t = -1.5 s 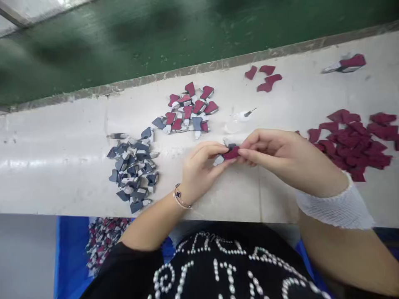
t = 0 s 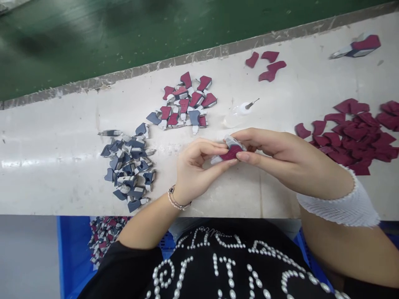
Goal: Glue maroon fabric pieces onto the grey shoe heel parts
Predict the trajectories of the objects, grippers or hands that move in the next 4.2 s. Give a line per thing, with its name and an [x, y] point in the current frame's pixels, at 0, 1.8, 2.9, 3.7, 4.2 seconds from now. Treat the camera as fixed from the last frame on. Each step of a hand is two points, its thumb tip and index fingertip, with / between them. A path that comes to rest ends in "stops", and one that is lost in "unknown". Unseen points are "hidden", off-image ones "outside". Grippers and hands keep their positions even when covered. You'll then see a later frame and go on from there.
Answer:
grey heel part with maroon fabric: [230, 151] [170, 109] hidden hidden hidden
clear plastic glue bottle: [236, 115] [236, 115] [272, 112] hidden [356, 123]
grey shoe heel part: [142, 130] hidden [145, 131] [238, 141] [230, 142]
left hand: [235, 165]/[228, 153] [173, 116]/[167, 108] [162, 129]/[154, 124] [224, 135]/[233, 120] [233, 154]/[224, 143]

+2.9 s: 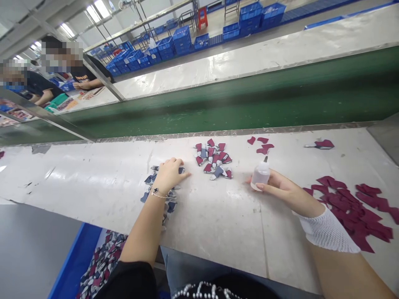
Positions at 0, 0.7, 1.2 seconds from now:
clear plastic glue bottle: [261, 175] [316, 195] [288, 188]
grey shoe heel part: [181, 170] [236, 187] [233, 187]
left hand: [190, 171]/[185, 166] [230, 183]/[237, 175] [236, 197]/[231, 189]
right hand: [253, 182]/[250, 176] [319, 207]/[290, 188] [287, 208]/[275, 187]

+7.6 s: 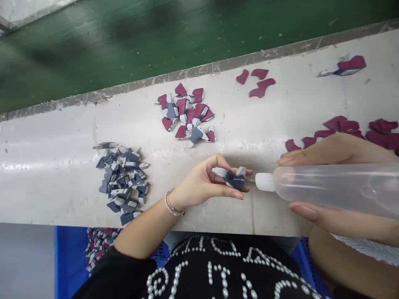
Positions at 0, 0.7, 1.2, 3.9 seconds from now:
clear plastic glue bottle: [337, 186] [313, 187] [313, 186] [309, 190]
right hand: [274, 201]/[286, 172] [261, 190]/[276, 181] [263, 191]/[281, 182] [276, 193]/[272, 187]

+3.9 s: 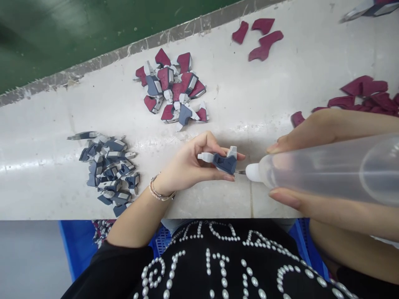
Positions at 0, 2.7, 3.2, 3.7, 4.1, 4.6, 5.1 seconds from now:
clear plastic glue bottle: [334, 170] hidden hidden hidden [253, 117] [248, 116] [248, 116]
grey shoe heel part: [223, 163] [226, 171] [227, 172] [223, 167] [225, 163] [229, 160] [230, 162]
left hand: [234, 183]/[220, 158] [237, 196]/[220, 166] [236, 194]/[223, 166] [230, 190]/[219, 161] [241, 182]/[219, 158] [246, 179]/[223, 155] [245, 176]/[226, 155]

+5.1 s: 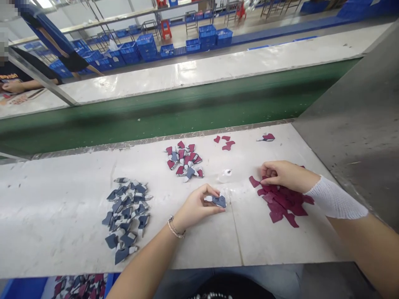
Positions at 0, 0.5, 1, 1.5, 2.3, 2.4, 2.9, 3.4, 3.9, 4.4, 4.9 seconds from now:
clear plastic glue bottle: [223, 177] [223, 177] [223, 177] [223, 177] [223, 177] [223, 177] [223, 177] [223, 177] [223, 177] [223, 177] [237, 180]
grey shoe heel part: [218, 201] [215, 202] [214, 203] [215, 204] [216, 206] [217, 206] [219, 211] [217, 216] [220, 222] [185, 171] hidden
maroon fabric piece: [266, 175] [222, 211] [217, 205] [217, 206] [217, 207] [219, 207] [218, 215] [220, 221] [222, 228] [187, 172] hidden
left hand: [226, 210]/[216, 198] [222, 211]/[214, 201] [221, 210]/[215, 201] [222, 212]/[216, 202] [224, 215]/[217, 204] [223, 217]/[217, 205] [223, 222]/[219, 208] [228, 226]/[220, 225] [232, 241]/[224, 233] [197, 179]/[192, 172] [143, 182]/[140, 180]
right hand: [255, 181]/[264, 179] [225, 210]/[223, 211] [216, 204]/[223, 205] [217, 201]/[223, 204] unknown

